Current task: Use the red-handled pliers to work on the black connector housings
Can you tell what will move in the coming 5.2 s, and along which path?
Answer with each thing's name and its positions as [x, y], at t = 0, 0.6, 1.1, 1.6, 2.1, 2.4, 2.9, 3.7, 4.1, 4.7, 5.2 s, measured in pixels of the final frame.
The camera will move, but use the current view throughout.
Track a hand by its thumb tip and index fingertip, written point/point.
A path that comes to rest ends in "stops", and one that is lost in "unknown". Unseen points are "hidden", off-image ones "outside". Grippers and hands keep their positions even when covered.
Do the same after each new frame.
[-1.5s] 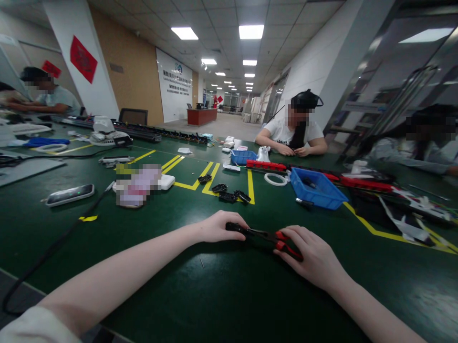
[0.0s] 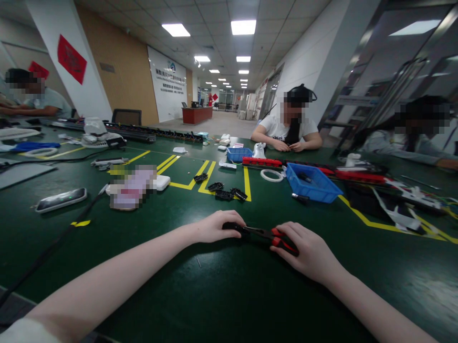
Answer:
red-handled needle-nose pliers: [274, 236] [274, 235] [274, 236] [279, 228] [280, 228] [277, 228] [277, 228] [275, 229] [280, 235] [277, 239] [273, 235]
left hand: [241, 236]/[248, 230] [241, 235]/[247, 228] [241, 236]/[249, 228] [239, 234]/[248, 227] [233, 229]/[246, 225] [239, 232]/[243, 226] [238, 234]/[240, 228] [243, 236]/[239, 229] [242, 237]/[238, 228] [244, 240]/[241, 229] [241, 239]/[243, 226]
right hand: [275, 245]/[274, 231] [275, 244]/[276, 228] [275, 245]/[275, 230] [278, 237]/[279, 223] [282, 234]/[281, 219] [287, 233]/[276, 225] [286, 244]/[286, 216] [281, 244]/[283, 226] [289, 244]/[287, 223] [287, 250]/[284, 228] [284, 242]/[279, 222]

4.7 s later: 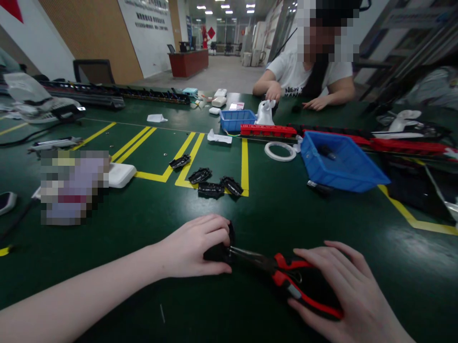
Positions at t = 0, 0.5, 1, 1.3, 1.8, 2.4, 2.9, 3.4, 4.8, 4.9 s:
red-handled needle-nose pliers: [281, 270] [276, 263] [273, 246] [270, 248] [269, 248] [272, 250] [271, 255] [269, 257] stops
black connector housing: [222, 248] [224, 245] [226, 232] [224, 231] [222, 232] [220, 236] [219, 238] [216, 239] [216, 244] [216, 244]
left hand: [230, 272]/[227, 250] [226, 268]/[230, 247] [230, 253]/[233, 232] [227, 256]/[245, 214] [228, 254]/[245, 213] [230, 258]/[244, 221] [228, 265]/[241, 228] [230, 260]/[237, 234] [229, 269]/[223, 235] [229, 270]/[219, 236]
right hand: [295, 289]/[294, 253] [292, 275]/[287, 243] [286, 257]/[283, 229] [284, 258]/[278, 227] [283, 259]/[281, 227] [285, 261]/[280, 230] [282, 268]/[280, 234] [282, 271]/[277, 237] [283, 276]/[273, 242] [284, 274]/[273, 241]

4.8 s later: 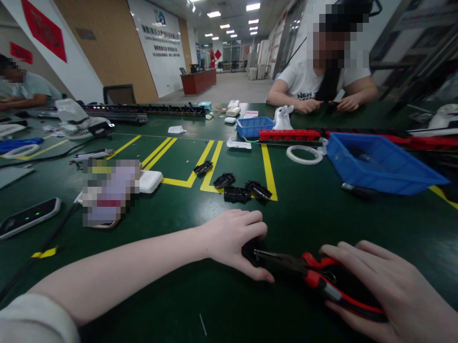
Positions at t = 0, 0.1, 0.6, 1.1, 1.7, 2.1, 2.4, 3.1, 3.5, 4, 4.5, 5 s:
red-handled needle-nose pliers: [311, 270] [311, 270] [310, 269] [311, 267] [311, 266] [314, 256] [312, 253] [311, 259] [311, 257] [313, 259] [313, 260] [314, 263]
black connector housing: [252, 252] [252, 252] [251, 251] [251, 248] [252, 246] [252, 236] [251, 230] [252, 239] [252, 238] [252, 238] [252, 238] [253, 242]
left hand: [272, 281]/[257, 242] [272, 282]/[254, 243] [267, 275]/[258, 244] [270, 275]/[257, 244] [271, 276]/[263, 237] [265, 252]/[271, 226] [268, 247]/[261, 223] [268, 261]/[261, 237] [269, 264]/[260, 239] [268, 267]/[265, 238] [268, 270]/[266, 236] [269, 275]/[264, 242]
right hand: [333, 293]/[316, 251] [334, 291]/[317, 250] [332, 287]/[319, 250] [332, 287]/[318, 249] [333, 287]/[319, 248] [331, 276]/[325, 243] [332, 277]/[327, 241] [330, 278]/[323, 246] [331, 279]/[324, 244] [332, 280]/[324, 246] [333, 280]/[323, 246] [335, 283]/[326, 247]

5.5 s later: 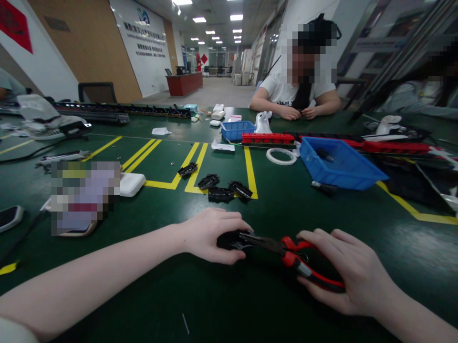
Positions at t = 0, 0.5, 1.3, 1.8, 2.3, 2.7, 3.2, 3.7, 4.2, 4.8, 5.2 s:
left hand: [244, 259]/[252, 236] [247, 257]/[249, 233] [247, 259]/[241, 240] [247, 265]/[242, 241] [246, 272]/[247, 243] [245, 266]/[247, 241] [246, 269]/[247, 238] [247, 262]/[249, 236] [247, 256]/[251, 234] [246, 255]/[251, 226] [249, 255]/[252, 225]
right hand: [304, 266]/[298, 236] [302, 264]/[293, 228] [301, 266]/[295, 233] [303, 266]/[297, 238] [302, 272]/[296, 241] [301, 272]/[293, 240] [302, 269]/[294, 238] [301, 267]/[293, 235] stops

